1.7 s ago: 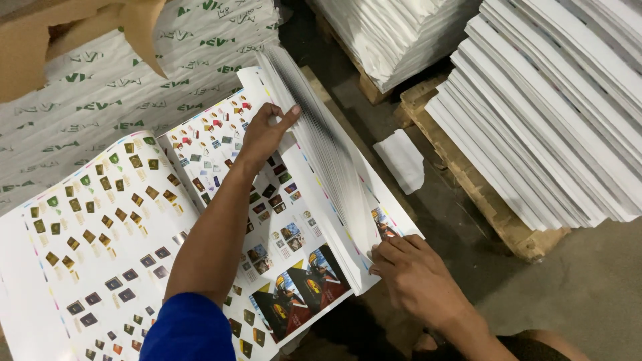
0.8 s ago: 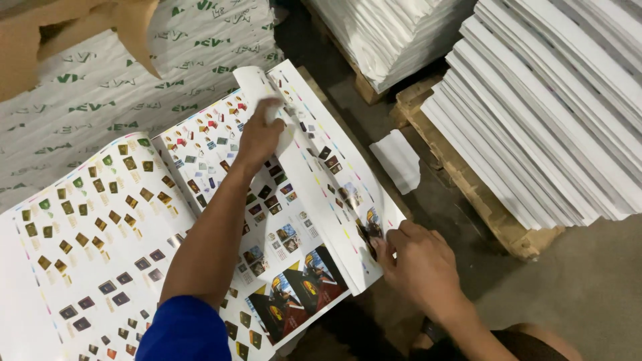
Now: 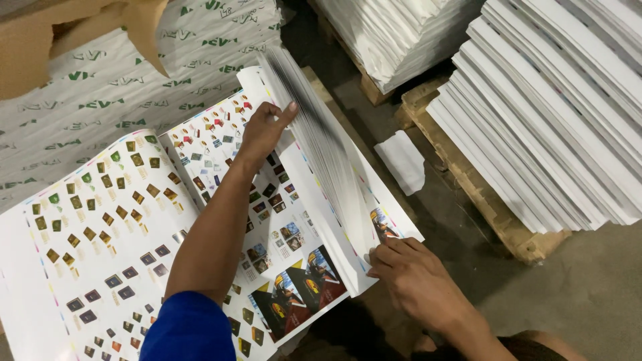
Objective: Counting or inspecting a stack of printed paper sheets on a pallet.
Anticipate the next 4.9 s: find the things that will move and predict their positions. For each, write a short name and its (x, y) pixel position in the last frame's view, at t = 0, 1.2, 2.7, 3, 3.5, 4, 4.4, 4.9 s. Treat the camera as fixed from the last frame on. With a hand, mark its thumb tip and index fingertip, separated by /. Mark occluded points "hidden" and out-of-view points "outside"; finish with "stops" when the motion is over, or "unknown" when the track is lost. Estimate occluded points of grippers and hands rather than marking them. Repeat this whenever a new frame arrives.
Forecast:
left hand: (292, 106)/(281, 122) (286, 124)/(260, 87) (296, 110)/(281, 120) (297, 111)/(282, 120) (298, 110)/(281, 118) (298, 114)/(280, 119) (288, 122)/(277, 113) (279, 113)/(293, 118)
right hand: (381, 277)/(373, 271) (386, 244)/(402, 254) (380, 277)/(374, 268) (381, 276)/(375, 265) (388, 276)/(375, 268) (382, 272)/(378, 257) (373, 276)/(373, 267) (375, 273)/(373, 265)

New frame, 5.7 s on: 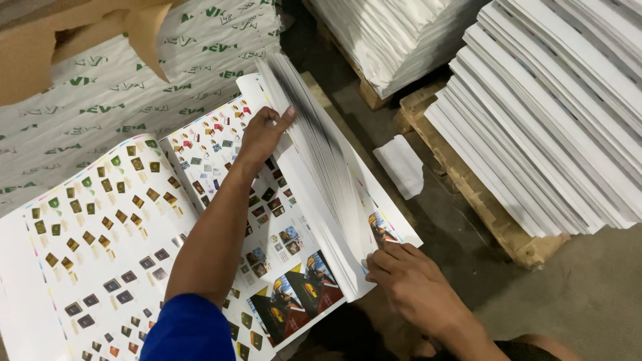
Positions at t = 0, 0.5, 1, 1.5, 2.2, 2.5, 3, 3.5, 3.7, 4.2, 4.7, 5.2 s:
left hand: (291, 110)/(280, 128) (291, 115)/(279, 126) (285, 128)/(255, 95) (278, 103)/(281, 128) (293, 113)/(280, 126) (289, 119)/(278, 126) (286, 126)/(271, 95) (286, 107)/(279, 127) (292, 110)/(281, 124) (295, 112)/(280, 124) (290, 120)/(280, 121) (277, 114)/(291, 119)
right hand: (373, 281)/(371, 272) (373, 279)/(372, 270) (378, 249)/(399, 260) (375, 280)/(370, 271) (378, 279)/(370, 269) (379, 285)/(371, 273) (386, 248)/(398, 255) (387, 284)/(368, 273) (384, 282)/(370, 273) (384, 282)/(370, 268) (374, 287)/(366, 275) (382, 273)/(374, 260)

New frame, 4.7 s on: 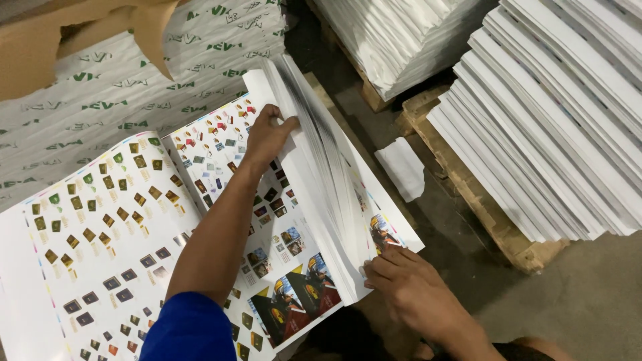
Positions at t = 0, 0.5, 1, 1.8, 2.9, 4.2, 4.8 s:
left hand: (296, 121)/(285, 122) (283, 114)/(296, 120) (294, 108)/(284, 127) (297, 112)/(281, 125) (293, 124)/(305, 119) (278, 105)/(286, 134) (299, 119)/(283, 134)
right hand: (377, 289)/(370, 277) (385, 275)/(378, 262) (387, 284)/(372, 272) (394, 287)/(374, 271) (387, 246)/(395, 250) (387, 300)/(376, 289) (380, 292)/(377, 286)

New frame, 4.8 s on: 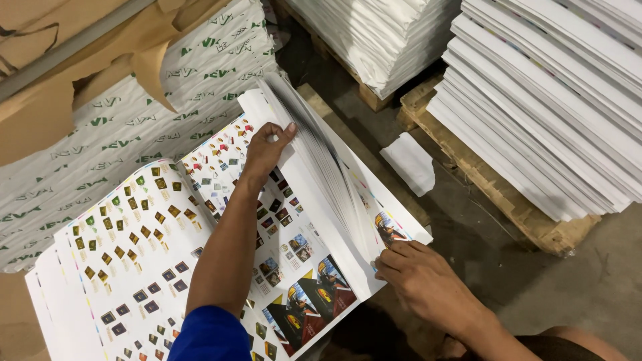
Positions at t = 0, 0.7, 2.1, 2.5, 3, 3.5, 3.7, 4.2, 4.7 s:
left hand: (293, 127)/(281, 143) (290, 135)/(280, 141) (291, 123)/(281, 140) (293, 124)/(281, 141) (293, 140)/(274, 125) (274, 118)/(285, 142) (279, 117)/(279, 143) (289, 122)/(279, 141) (289, 134)/(285, 135)
right hand: (387, 277)/(383, 272) (387, 286)/(377, 275) (384, 275)/(380, 265) (387, 275)/(379, 261) (386, 263)/(396, 258) (396, 283)/(378, 269) stops

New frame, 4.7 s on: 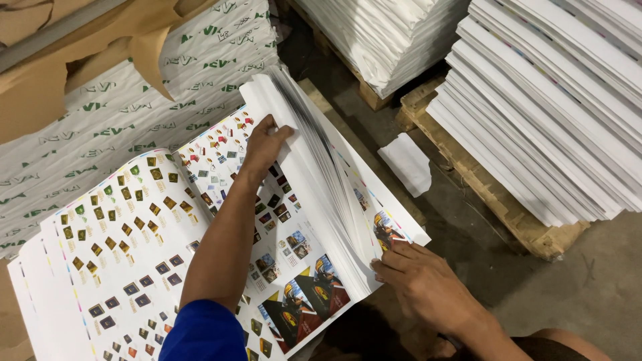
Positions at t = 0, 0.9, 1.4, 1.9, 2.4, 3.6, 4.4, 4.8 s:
left hand: (290, 129)/(285, 130) (273, 109)/(282, 136) (294, 116)/(279, 137) (295, 121)/(277, 138) (289, 134)/(282, 107) (296, 117)/(280, 134) (293, 135)/(282, 131) (294, 135)/(265, 98)
right hand: (396, 285)/(377, 267) (398, 280)/(379, 267) (393, 280)/(376, 263) (390, 277)/(377, 262) (398, 253)/(394, 250) (392, 273)/(377, 260) (421, 242)/(431, 232) (424, 241)/(430, 231)

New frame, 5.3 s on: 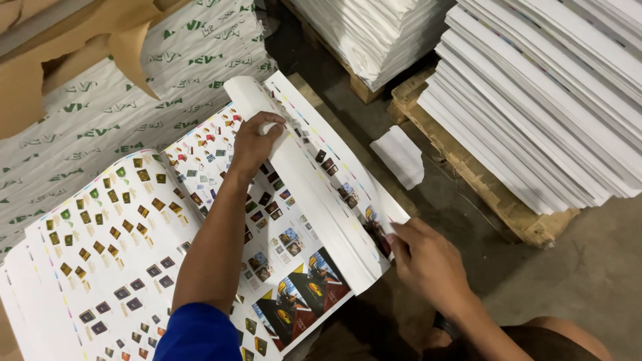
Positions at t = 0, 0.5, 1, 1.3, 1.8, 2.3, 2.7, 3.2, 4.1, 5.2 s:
left hand: (279, 132)/(282, 123) (277, 129)/(280, 121) (271, 133)/(280, 127) (259, 128)/(267, 126) (263, 128)/(276, 128) (252, 109)/(271, 136) (275, 112)/(267, 137) (281, 117)/(264, 138) (279, 132)/(255, 117) (282, 118)/(266, 132)
right hand: (393, 244)/(392, 234) (391, 245)/(393, 240) (391, 237)/(395, 239) (390, 242)/(395, 244) (384, 255)/(384, 252) (390, 270)/(372, 256) (378, 270)/(371, 253) (382, 270)/(374, 255) (377, 241)/(398, 249) (380, 268)/(368, 253)

